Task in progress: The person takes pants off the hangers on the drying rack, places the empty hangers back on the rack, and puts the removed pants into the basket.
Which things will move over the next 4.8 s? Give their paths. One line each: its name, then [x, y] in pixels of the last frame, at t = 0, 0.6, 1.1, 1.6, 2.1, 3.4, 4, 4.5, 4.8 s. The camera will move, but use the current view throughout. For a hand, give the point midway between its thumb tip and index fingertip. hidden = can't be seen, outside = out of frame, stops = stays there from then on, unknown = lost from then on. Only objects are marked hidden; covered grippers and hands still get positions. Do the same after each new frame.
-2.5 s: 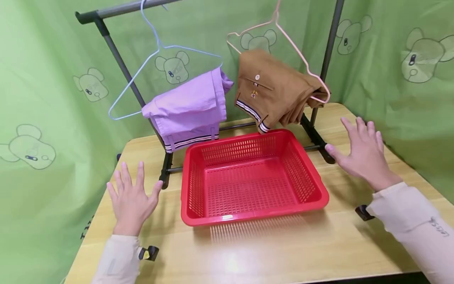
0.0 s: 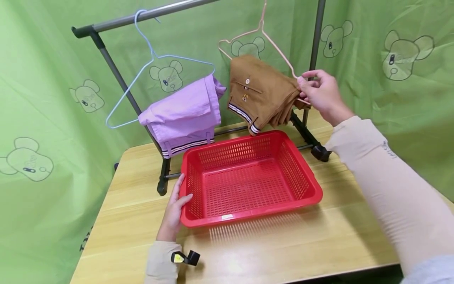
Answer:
pink wire hanger: [261, 29] [259, 29] [261, 29] [261, 29] [262, 29] [268, 18] [270, 16] [277, 15] [275, 17]
right hand: [309, 80] [302, 84] [300, 80] [297, 79] [299, 74] [303, 67] [306, 68] [311, 71] [312, 70]

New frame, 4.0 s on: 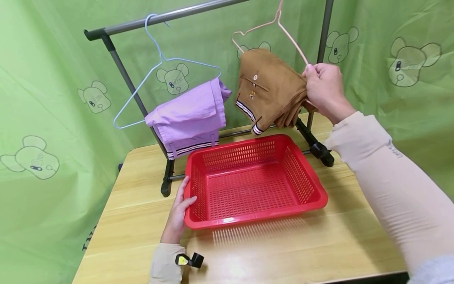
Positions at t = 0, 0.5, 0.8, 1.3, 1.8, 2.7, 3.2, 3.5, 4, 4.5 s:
pink wire hanger: [277, 21] [285, 21] [283, 22] [274, 30] [277, 33] [275, 52] [278, 54] [279, 55] [275, 54] [272, 54]
brown folded pants: [271, 88] [276, 89] [276, 89] [272, 101] [273, 102] [276, 114] [279, 116] [279, 117] [277, 117] [275, 118]
left hand: [203, 185] [203, 184] [203, 185] [203, 185] [203, 185] [203, 185] [201, 183] [193, 175] [206, 158] [237, 146]
right hand: [313, 72] [318, 75] [319, 75] [315, 76] [317, 83] [316, 96] [318, 99] [318, 100] [315, 100] [311, 101]

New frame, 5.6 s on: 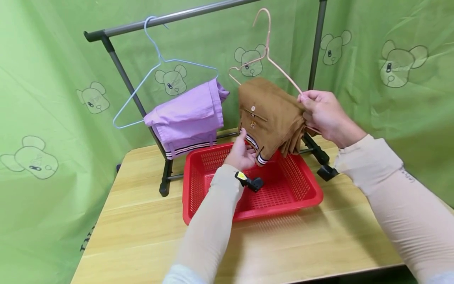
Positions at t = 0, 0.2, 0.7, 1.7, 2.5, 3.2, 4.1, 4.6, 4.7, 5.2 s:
pink wire hanger: [267, 56] [266, 57] [266, 57] [271, 55] [273, 54] [272, 59] [268, 67] [269, 68] [270, 69] [264, 74]
left hand: [262, 135] [263, 133] [267, 128] [266, 120] [269, 117] [271, 115] [270, 112] [268, 111] stops
right hand: [305, 101] [306, 101] [306, 100] [313, 99] [315, 99] [317, 100] [322, 110] [323, 115] stops

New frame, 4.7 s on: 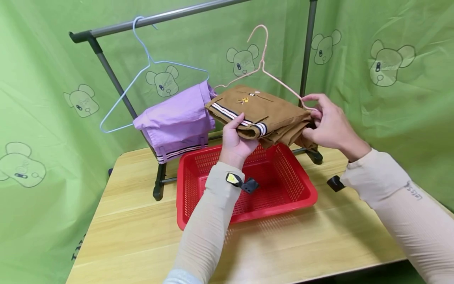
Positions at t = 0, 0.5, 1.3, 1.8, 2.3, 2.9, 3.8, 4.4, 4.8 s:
pink wire hanger: [262, 69] [256, 75] [259, 71] [268, 66] [266, 68] [263, 74] [265, 77] [265, 75] [263, 80]

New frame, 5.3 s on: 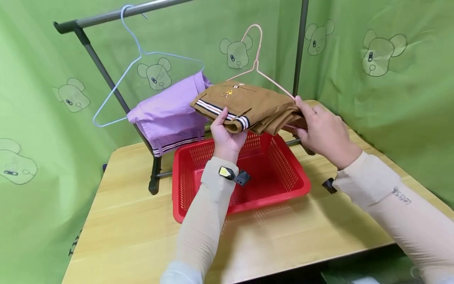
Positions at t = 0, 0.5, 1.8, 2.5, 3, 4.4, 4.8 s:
pink wire hanger: [255, 69] [257, 71] [259, 72] [257, 74] [260, 72] [261, 69] [268, 72]
brown folded pants: [247, 106] [246, 107] [246, 108] [244, 110] [245, 110] [252, 111] [255, 115]
left hand: [242, 107] [237, 106] [236, 107] [230, 108] [230, 108] [233, 109] [235, 110]
right hand: [306, 116] [308, 115] [308, 119] [316, 121] [320, 112] [318, 110] [321, 109]

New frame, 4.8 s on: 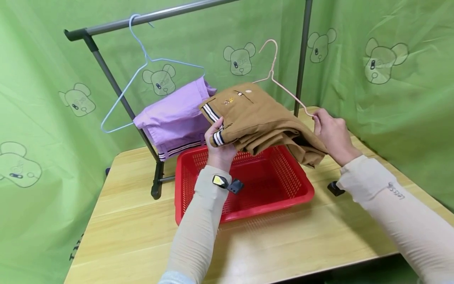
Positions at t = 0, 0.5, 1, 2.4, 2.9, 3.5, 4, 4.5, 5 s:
pink wire hanger: [271, 78] [276, 74] [276, 76] [280, 73] [280, 73] [279, 74] [276, 76] stops
brown folded pants: [258, 121] [256, 121] [255, 125] [257, 141] [254, 147] [253, 151] [249, 157] [246, 159] [241, 163]
left hand: [238, 115] [238, 115] [237, 118] [239, 128] [238, 134] [234, 140] [236, 153] [235, 158] [230, 163]
right hand: [324, 115] [328, 116] [329, 116] stops

